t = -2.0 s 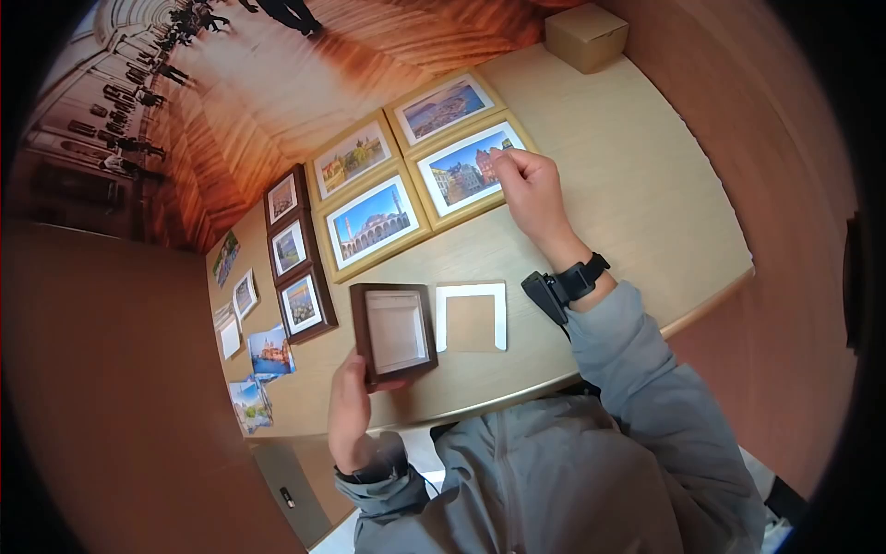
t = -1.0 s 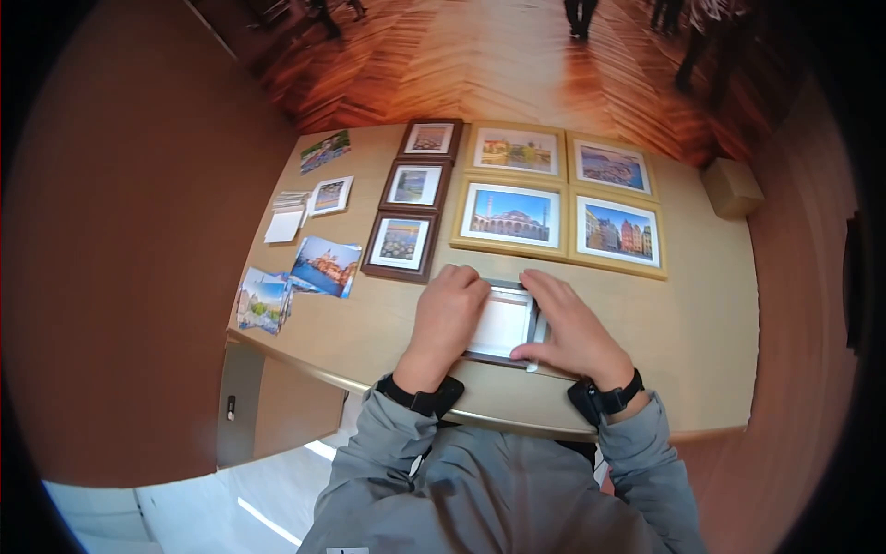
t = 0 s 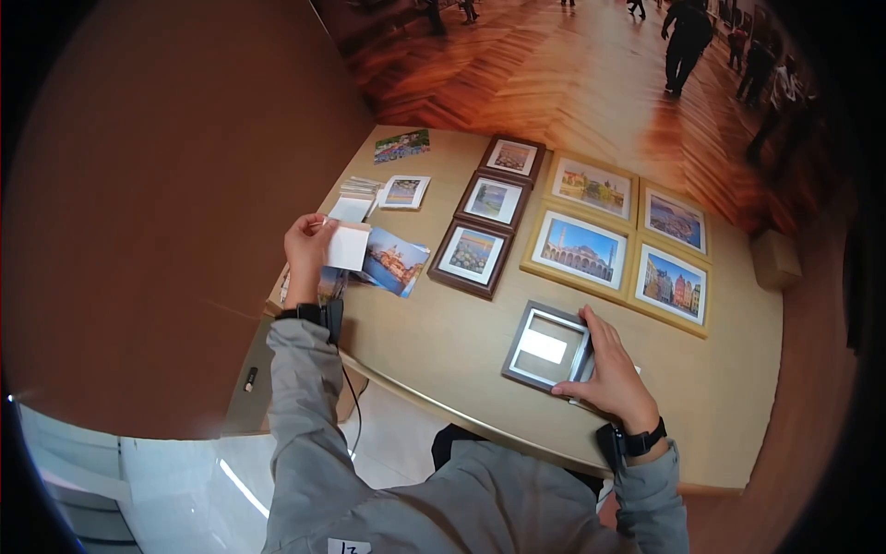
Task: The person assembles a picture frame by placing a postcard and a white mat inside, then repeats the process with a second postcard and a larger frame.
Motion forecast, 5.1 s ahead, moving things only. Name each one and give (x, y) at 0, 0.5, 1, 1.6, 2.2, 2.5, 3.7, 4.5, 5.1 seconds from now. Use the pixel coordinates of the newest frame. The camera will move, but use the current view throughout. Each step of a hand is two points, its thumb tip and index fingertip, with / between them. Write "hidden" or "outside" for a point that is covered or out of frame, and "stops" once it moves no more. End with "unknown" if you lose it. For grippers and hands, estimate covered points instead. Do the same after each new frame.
small dark brown picture frame: (548, 349) (547, 348) (547, 347) (549, 348) (578, 351) (586, 350) (579, 350) (583, 339) (577, 345)
white-backed picture card: (345, 245) (349, 217) (350, 210) stops
flower postcard with folded edge: (403, 193) (403, 193) (403, 193) (404, 192) (449, 252) (579, 359) (578, 345) (585, 337) (577, 344)
left hand: (331, 221)/(324, 216) (331, 196)/(327, 199) (375, 214)/(363, 207) (415, 213)/(378, 195) (425, 227)/(422, 249) (583, 341)/(559, 328) (567, 348)/(579, 304) (551, 367)/(567, 330) (537, 379)/(563, 349)

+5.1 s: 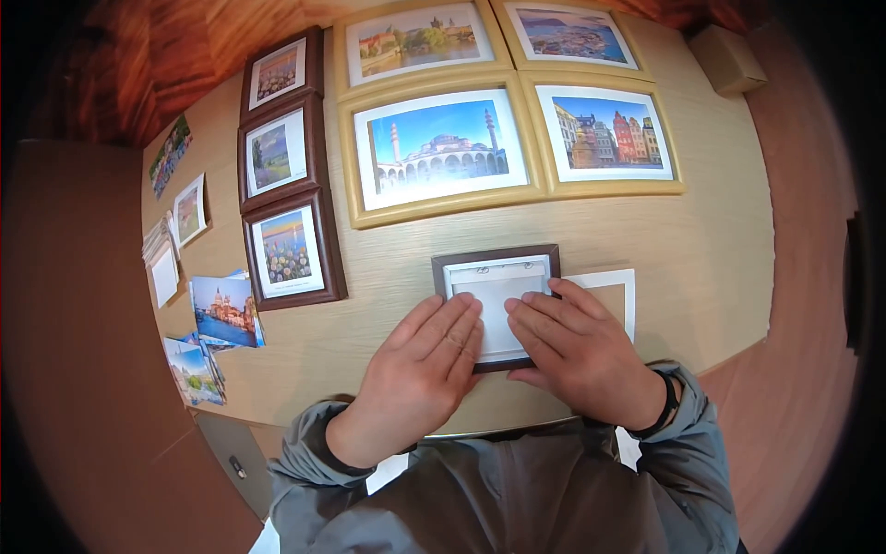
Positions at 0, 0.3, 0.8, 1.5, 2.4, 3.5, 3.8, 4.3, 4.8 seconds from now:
white mat border: (605, 298) (605, 298) (605, 298) (605, 298) (599, 324) (491, 323) (488, 309) (475, 317) (475, 317)
brown backing board: (608, 303) (608, 303) (608, 303) (608, 303) (608, 303) (608, 303) (608, 303) (586, 305) (661, 244)
left hand: (464, 375)/(478, 328) (472, 373)/(476, 327) (487, 372)/(487, 317) (491, 364)/(476, 298) (458, 333)/(429, 255) (410, 265)/(431, 249) (435, 281)/(432, 253) (443, 290)/(433, 255) (443, 286)/(434, 251)
right hand: (529, 376)/(523, 326) (528, 376)/(524, 324) (513, 373)/(523, 332) (513, 366)/(523, 313) (630, 296)/(642, 298) (541, 284)/(543, 293) (529, 273)/(540, 282) (597, 341)/(624, 281) (664, 309)/(662, 278)

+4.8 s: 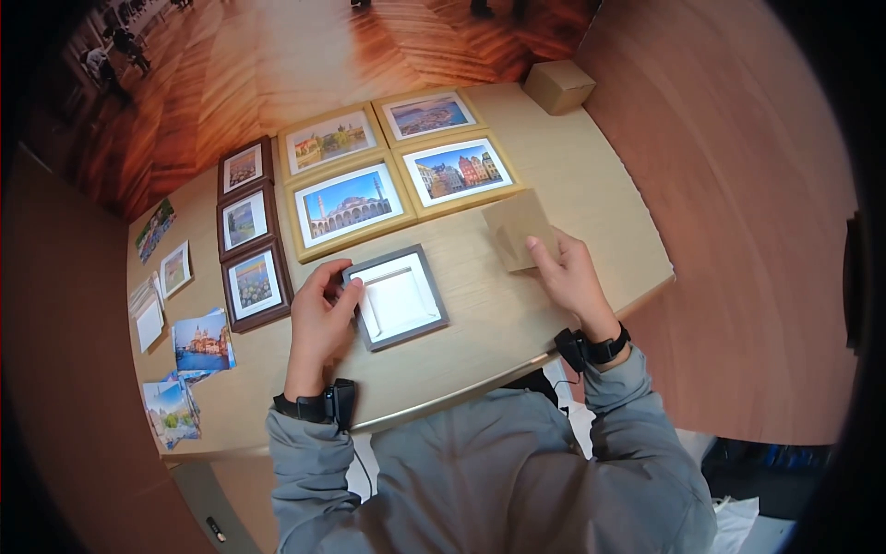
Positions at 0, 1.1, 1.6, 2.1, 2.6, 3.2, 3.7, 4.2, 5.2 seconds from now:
small dark brown picture frame: (396, 296) (387, 297) (387, 297) (391, 297) (398, 296) (445, 294) (479, 282) (467, 296) (473, 285)
brown backing board: (521, 231) (403, 303) (408, 295) (402, 295) (402, 294) hidden hidden hidden hidden
flower postcard with folded edge: (396, 299) hidden hidden hidden hidden (447, 300) (477, 282) (465, 296) (472, 285)
left hand: (359, 281)/(351, 264) (365, 292)/(370, 277) (343, 281)/(334, 262) (386, 353)/(361, 269) (389, 348)/(367, 278) (386, 347)/(443, 283) (412, 308)/(417, 287) (429, 289)/(434, 278) (460, 332)/(437, 246)
right hand: (517, 254)/(514, 241) (446, 286)/(433, 278) (425, 298)/(427, 300) (422, 299)/(434, 292) (446, 283)/(453, 287) (480, 289)/(459, 256) (504, 258)/(487, 260) (466, 268)/(468, 273) (497, 280)/(495, 278)

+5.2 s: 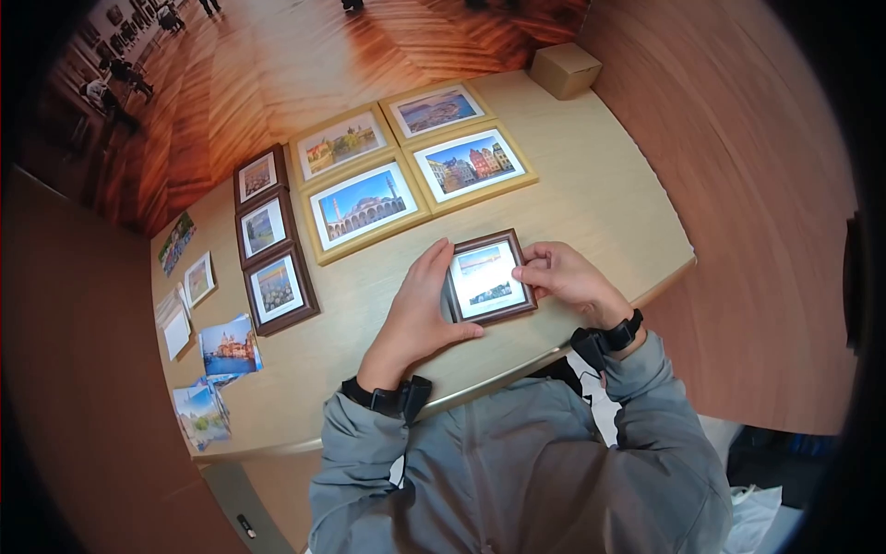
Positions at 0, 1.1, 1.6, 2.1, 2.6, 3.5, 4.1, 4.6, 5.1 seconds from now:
small dark brown picture frame: (489, 278) (552, 244) (563, 151) (511, 100) (502, 88) stops
flower postcard with folded edge: (489, 278) (553, 244) (566, 149) (513, 97) (503, 85) stops
small dark brown picture frame: (280, 289) (280, 289) (280, 289) (280, 289) (280, 289) (280, 289) (280, 289) (278, 288) (293, 322)
sunset flower picture card: (275, 288) (275, 288) (275, 288) (275, 288) (275, 288) (275, 288) (275, 288) (275, 288) (292, 323)
left hand: (478, 326)/(451, 242) (421, 282)/(420, 247) (417, 279)/(421, 250) (420, 278)/(424, 255) (421, 277)/(424, 255) (420, 275)/(424, 254) (295, 330)/(292, 316) (303, 306)/(242, 300) (335, 337)/(263, 327)
right hand: (514, 272)/(512, 270) (541, 281)/(584, 226) (553, 166)/(586, 147) (499, 111)/(534, 93) (490, 97)/(525, 77) (494, 83)/(531, 64) (554, 211)/(552, 191) (533, 250)/(541, 217) (535, 255)/(540, 217)

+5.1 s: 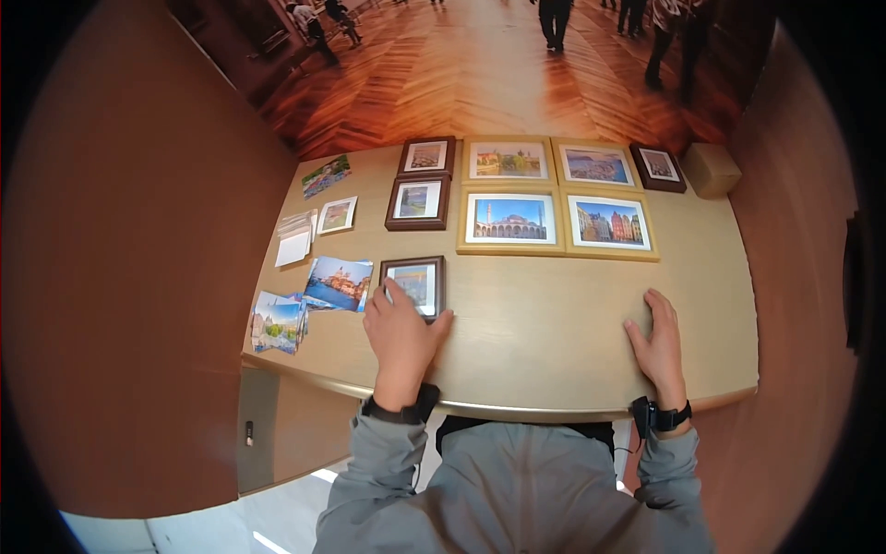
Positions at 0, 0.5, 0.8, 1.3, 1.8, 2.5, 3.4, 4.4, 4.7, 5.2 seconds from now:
small dark brown picture frame: (413, 288) (539, 332) (567, 325) (495, 308) (503, 316) (514, 310) (515, 319) (511, 314) stops
brown backing board: hidden hidden hidden (565, 333) (589, 327) (611, 321) stops
white mat border: hidden hidden hidden (500, 307) (504, 315) (552, 350) (610, 325) stops
sunset flower picture card: (411, 288) (540, 331) (567, 324) (496, 311) (503, 319) (514, 310) (515, 326) (514, 313) (475, 277) (474, 313)
left hand: (444, 316)/(387, 279) (559, 371)/(530, 315) (581, 361)/(554, 300) (457, 308)/(464, 295) (486, 323)/(464, 313) (539, 336)/(537, 339) (507, 304)/(506, 294) (504, 307)/(505, 297) (454, 259)/(451, 249) (452, 299)/(445, 276)
right hand: (632, 324)/(649, 295) (629, 324)/(650, 296) (632, 324)/(653, 296) (616, 332)/(642, 298) (581, 364)/(601, 305) (572, 347)/(572, 331) (512, 364)/(527, 290) (518, 354)/(545, 271) (516, 355)/(539, 275) (489, 319)/(486, 322)

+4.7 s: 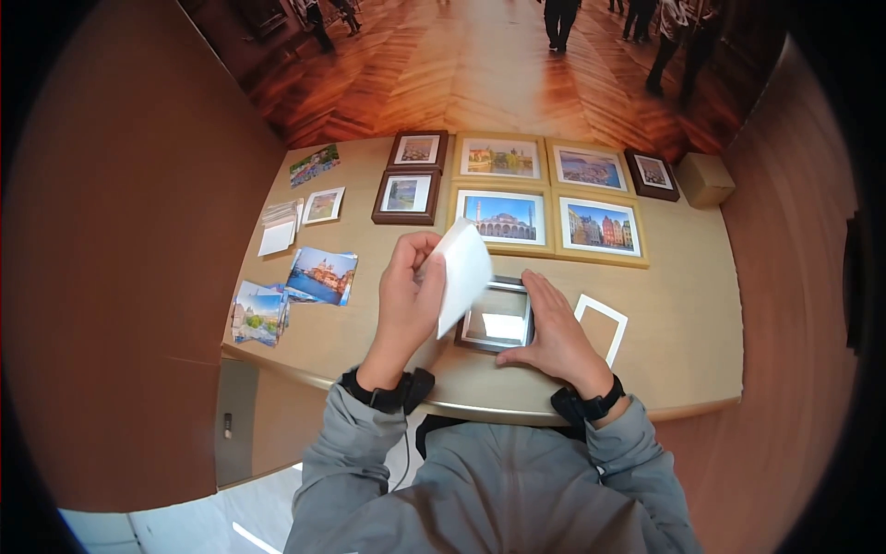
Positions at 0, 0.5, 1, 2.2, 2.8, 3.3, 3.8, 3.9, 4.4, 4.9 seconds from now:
sunset flower picture card: (462, 274) (461, 311) (288, 266) (273, 243) stops
postcard with folded AS YOU WISH edge: (323, 205) (323, 205) (323, 205) (324, 205) (380, 244) (521, 361) (510, 346) (507, 330) (500, 302) (498, 305)
left hand: (442, 255)/(439, 245) (438, 296)/(431, 272) (271, 276)/(270, 268) (338, 220)/(304, 210) (356, 270)/(371, 255) (475, 363)/(468, 334) (486, 355)/(486, 334) (484, 345)/(477, 316) (483, 352)/(474, 266) (485, 349)/(473, 268)
right hand: (501, 356)/(528, 276) (475, 319)/(472, 321) (514, 345)/(513, 347) (576, 361)/(573, 363) (566, 364)/(563, 368) (534, 373)/(537, 363) (534, 340)/(532, 309) (525, 327)/(521, 310) (511, 295)/(511, 285) (519, 299)/(511, 285)

